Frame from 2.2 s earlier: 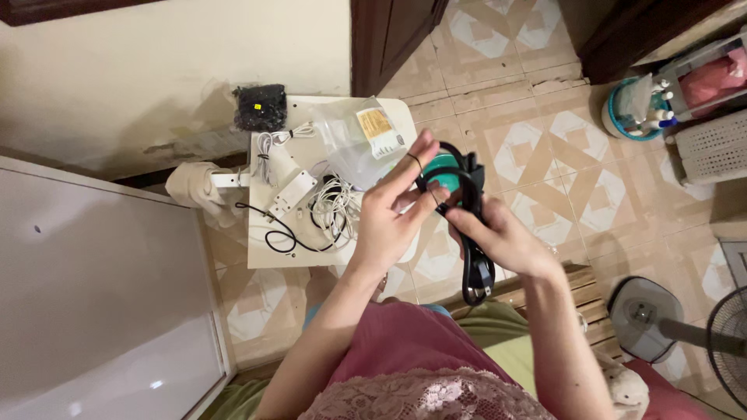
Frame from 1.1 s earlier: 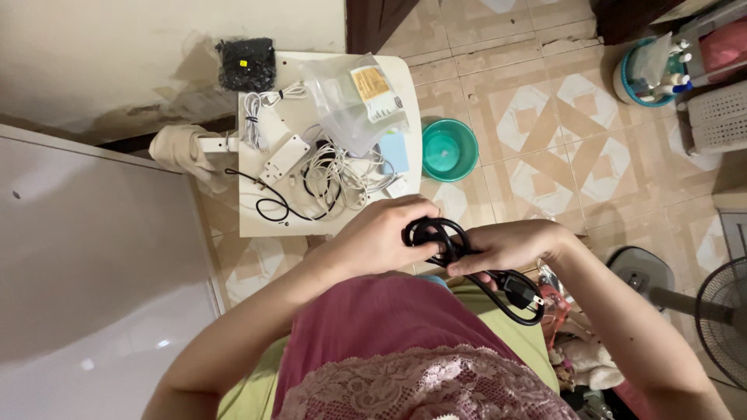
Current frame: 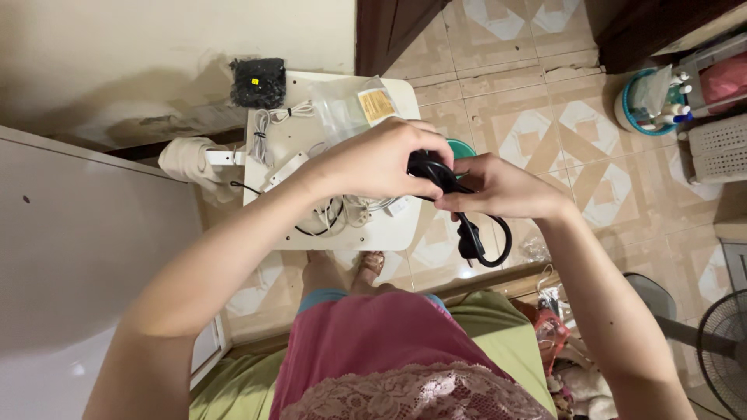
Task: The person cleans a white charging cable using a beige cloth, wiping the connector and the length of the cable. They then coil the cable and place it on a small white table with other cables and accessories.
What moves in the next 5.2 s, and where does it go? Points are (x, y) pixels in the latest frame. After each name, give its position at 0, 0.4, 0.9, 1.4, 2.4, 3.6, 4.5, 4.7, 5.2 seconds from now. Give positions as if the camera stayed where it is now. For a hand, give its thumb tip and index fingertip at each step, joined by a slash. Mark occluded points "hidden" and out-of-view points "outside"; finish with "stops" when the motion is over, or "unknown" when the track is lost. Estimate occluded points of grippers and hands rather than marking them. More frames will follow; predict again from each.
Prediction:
black power cord: (458, 204) (447, 182) (427, 195) (424, 180) (443, 154) (394, 202) (291, 145) (312, 148) (319, 132)
translucent plastic bag with yellow label: (356, 110) (356, 110) (356, 110) (356, 110) (356, 110) (356, 110) (316, 64) (315, 54) (321, 41)
left hand: (434, 196)/(443, 171) (426, 163)/(436, 128) (415, 171)/(427, 137) (432, 127)/(425, 119) (440, 60)/(447, 55) (363, 206)/(372, 148) (311, 148)/(311, 155) (341, 147)/(338, 153) (339, 134)/(337, 135)
right hand: (443, 206)/(435, 195) (438, 181)/(447, 131) (434, 190)/(426, 171) (437, 181)/(437, 168) (458, 149)/(429, 176) (383, 223)/(383, 218) (353, 161)/(358, 145) (361, 155)/(364, 144) (402, 121)/(398, 99)

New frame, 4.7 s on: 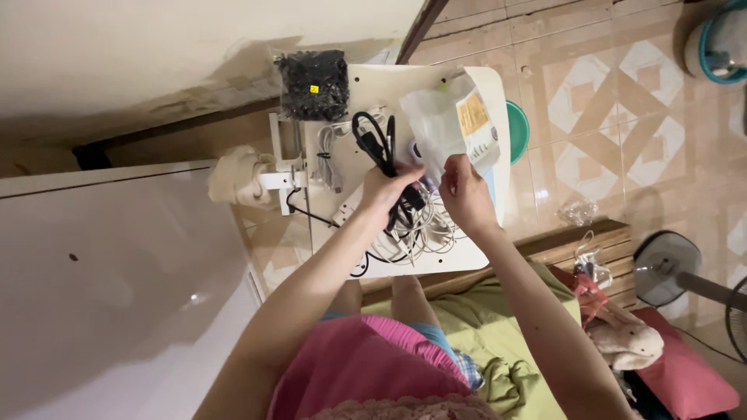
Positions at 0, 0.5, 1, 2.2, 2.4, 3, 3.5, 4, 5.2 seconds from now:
black power cord: (386, 170) (395, 151) (430, 198) hidden hidden (427, 96) hidden hidden (436, 142)
translucent plastic bag with yellow label: (452, 126) (469, 122) (462, 118) (450, 104) (459, 110) (475, 104) (511, 94) (520, 98) (433, 129)
bundled grey-white cable: (326, 155) (326, 155) (326, 155) (326, 155) (326, 155) (326, 155) (326, 155) (326, 155) (307, 140)
left hand: (422, 171)/(417, 176) (420, 154)/(416, 154) (451, 179)/(456, 208) (462, 137)/(463, 133) (460, 142)/(464, 143) (446, 160)/(447, 147) (461, 153)/(474, 147) (498, 140)/(500, 133) (322, 154)/(298, 132)
right hand: (445, 178)/(451, 167) (509, 150)/(507, 123) (467, 177)/(476, 132) (465, 191)/(456, 136) (472, 184)/(464, 132) (461, 194)/(456, 136) (485, 161)/(483, 150) (491, 165)/(487, 153) (458, 168)/(459, 159)

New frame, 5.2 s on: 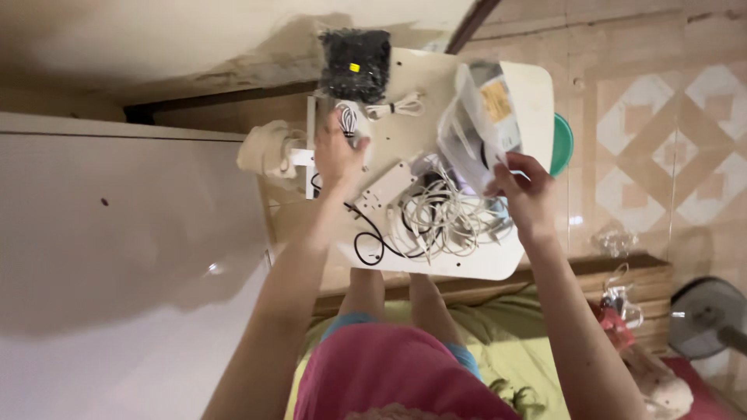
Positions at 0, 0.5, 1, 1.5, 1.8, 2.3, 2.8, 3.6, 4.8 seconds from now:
black power cord: (479, 140) (481, 140) (503, 127) (500, 135) hidden hidden hidden hidden hidden
translucent plastic bag with yellow label: (481, 123) (481, 112) (504, 109) (493, 107) (491, 105) (475, 106) (475, 102) (481, 115) (481, 110)
bundled grey-white cable: (348, 124) (403, 103) (406, 84) (466, 142) hidden hidden hidden hidden hidden
small bundled white cable: (394, 108) (408, 102) (411, 120) hidden hidden hidden hidden hidden hidden
left hand: (361, 139)/(341, 114) (389, 120)/(394, 95) (417, 105)/(410, 96) (462, 169)/(463, 164) (459, 147)/(466, 148) (482, 101)/(486, 97) (457, 130)/(464, 127) (477, 151)/(478, 147) (441, 77)/(447, 72)
right hand: (499, 169)/(501, 160) (508, 158)/(509, 151) (524, 135)/(527, 151) (516, 140)/(520, 138) (479, 161)/(482, 153) (471, 159)/(470, 148) (480, 144)/(485, 135) (480, 170)/(488, 156) (487, 143)/(493, 129)

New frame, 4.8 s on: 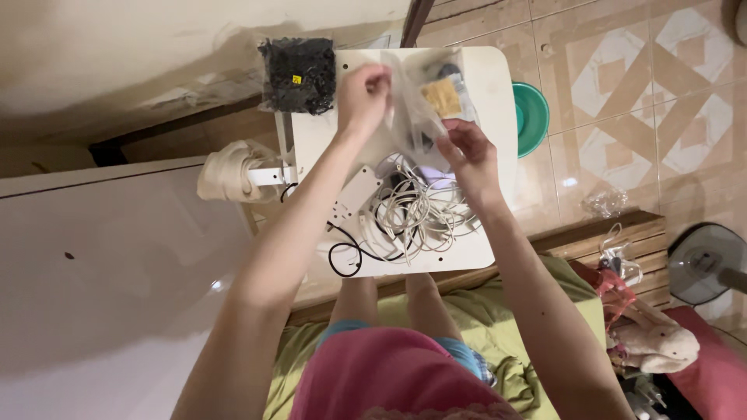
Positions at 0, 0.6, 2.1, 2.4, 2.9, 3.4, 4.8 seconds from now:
translucent plastic bag with yellow label: (430, 107) (406, 110) stops
white charging cable: (420, 212) (408, 209) (537, 348) (552, 379) (537, 357) (374, 341) (483, 250)
beige cloth: (231, 171) (231, 171) (231, 171) (231, 171) (231, 171) (231, 171) (206, 180)
left hand: (385, 79)/(390, 72) (390, 200)/(396, 188) (458, 293)/(485, 286) (473, 329)/(504, 307) (482, 317)/(513, 274) (383, 263)/(404, 240) (153, 180)/(149, 175)
right hand: (440, 141)/(444, 125) (419, 205)/(426, 199) (594, 244)/(571, 247) (607, 263)/(582, 261) (589, 248)/(570, 222) (423, 303)/(413, 283) (517, 263)/(500, 250)

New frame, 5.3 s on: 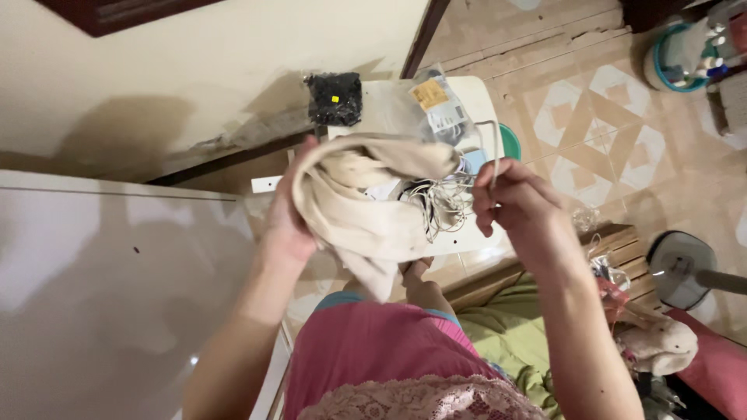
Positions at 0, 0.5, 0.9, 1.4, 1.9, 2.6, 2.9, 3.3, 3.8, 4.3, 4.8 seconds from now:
white charging cable: (495, 149) (485, 134) (483, 125) (494, 138) (507, 153) (540, 151) (567, 153) (565, 153) (563, 149) (592, 154) (558, 131)
beige cloth: (364, 204) (408, 203) (424, 206) (443, 184) (459, 149) (428, 111) (512, 145) (523, 145) (528, 137) (521, 147) (503, 153)
left hand: (302, 152)/(341, 156) (392, 167)/(414, 168) (457, 183)/(454, 159) (465, 160)/(470, 144) (477, 116)/(478, 108) (440, 129)/(451, 69) (540, 159)/(543, 112) (540, 152)/(548, 113) (558, 124)/(553, 104) (546, 160)/(555, 105) (530, 108)/(546, 94)
right hand: (499, 190)/(484, 182) (482, 174)/(472, 139) (474, 184)/(487, 130) (480, 182)/(501, 108) (511, 171)/(550, 113) (574, 167)/(570, 138) (555, 169)/(559, 136) (553, 166)/(562, 138) (551, 163)/(565, 135) (577, 165)/(589, 129) (575, 149)/(583, 122)

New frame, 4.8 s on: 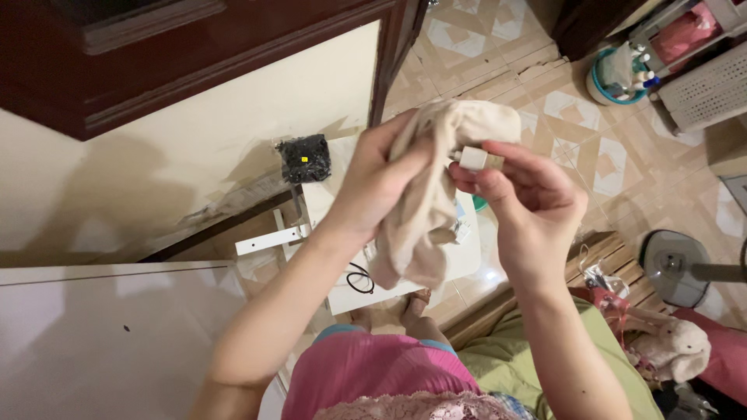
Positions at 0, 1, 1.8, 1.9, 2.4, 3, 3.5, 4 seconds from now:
white charging cable: (469, 157) hidden (480, 168) (475, 164) (482, 166) (503, 160) (501, 163) (492, 174)
beige cloth: (434, 181) (460, 163) (449, 177) (435, 188) (448, 172) (447, 168) (432, 180) (463, 167)
left hand: (439, 142)/(454, 128) (469, 175)/(471, 139) (456, 155)/(467, 144) (446, 153)/(463, 146) (458, 157)/(468, 149) (460, 170)/(457, 165) (446, 174)/(451, 168) (462, 183)/(466, 158)
right hand: (486, 171)/(490, 147) (508, 168)/(497, 177) (486, 174)/(479, 178) (499, 170)/(486, 172) (493, 173)/(486, 172) (530, 156)/(530, 158) (548, 157)/(543, 150) (487, 183)/(487, 172)

